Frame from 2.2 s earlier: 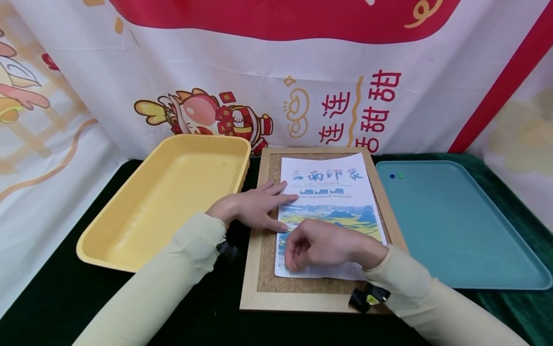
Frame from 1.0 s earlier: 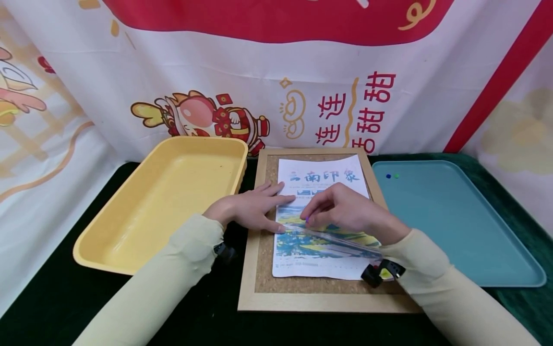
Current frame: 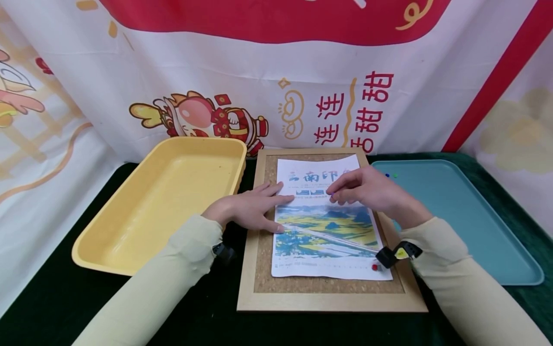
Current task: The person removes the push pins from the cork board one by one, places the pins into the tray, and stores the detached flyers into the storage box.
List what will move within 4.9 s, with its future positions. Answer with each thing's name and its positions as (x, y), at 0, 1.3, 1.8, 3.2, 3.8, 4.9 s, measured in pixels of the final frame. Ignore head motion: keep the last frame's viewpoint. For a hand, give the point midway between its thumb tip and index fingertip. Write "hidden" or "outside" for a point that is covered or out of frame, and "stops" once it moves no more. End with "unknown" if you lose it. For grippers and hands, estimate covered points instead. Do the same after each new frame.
purple push pin: (331, 199) (356, 188) (364, 185) (383, 184) (389, 184) hidden
right hand: (326, 194) (348, 182) (356, 179) (377, 175) (383, 174) (390, 178)

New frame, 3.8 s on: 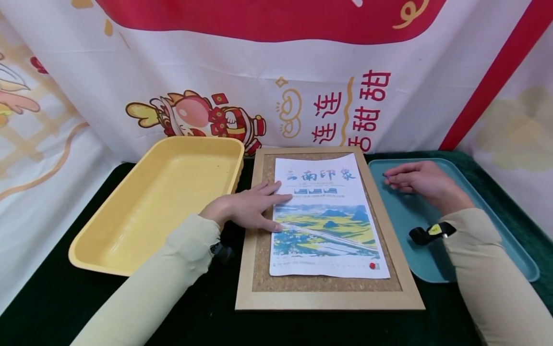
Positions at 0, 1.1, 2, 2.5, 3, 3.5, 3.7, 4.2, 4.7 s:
right hand: (380, 173) (387, 176) (388, 180) (387, 180) (385, 175) (377, 165) (374, 167) (366, 185) (361, 219)

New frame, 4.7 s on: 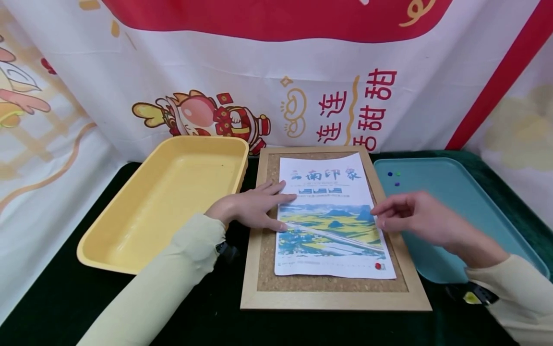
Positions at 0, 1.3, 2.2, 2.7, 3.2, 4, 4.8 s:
red push pin: (378, 266) (377, 265) hidden hidden hidden (374, 243) (379, 195)
right hand: (366, 219) (371, 265) (371, 265) (371, 266) (373, 264) (369, 242) (372, 193)

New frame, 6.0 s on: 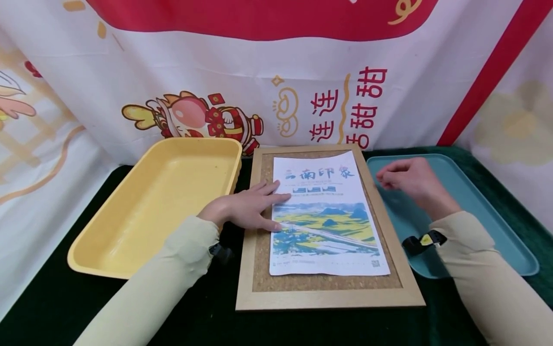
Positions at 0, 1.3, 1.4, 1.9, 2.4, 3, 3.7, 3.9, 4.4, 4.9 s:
printed landscape flyer: (322, 210) (322, 210) (322, 210) (322, 210) (322, 210) (322, 210) (322, 210) (322, 210) (320, 203) (318, 185)
right hand: (373, 173) (379, 177) (379, 176) (382, 179) (385, 185) (384, 186) (361, 175) (355, 173) (351, 169) (354, 156)

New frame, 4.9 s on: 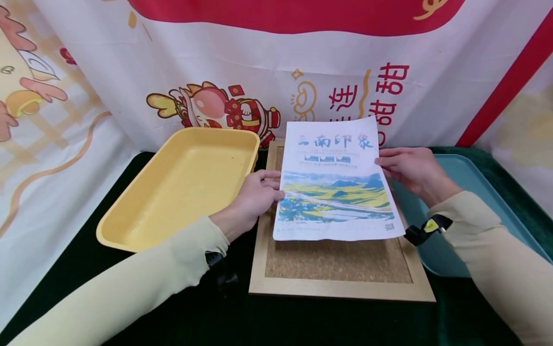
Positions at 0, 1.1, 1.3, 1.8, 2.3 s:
printed landscape flyer: (334, 180) (269, 161) (248, 161) (213, 172) hidden
left hand: (279, 181) (218, 164) (199, 167) (167, 170) unknown
right hand: (370, 152) (315, 139) (293, 141) (259, 149) unknown

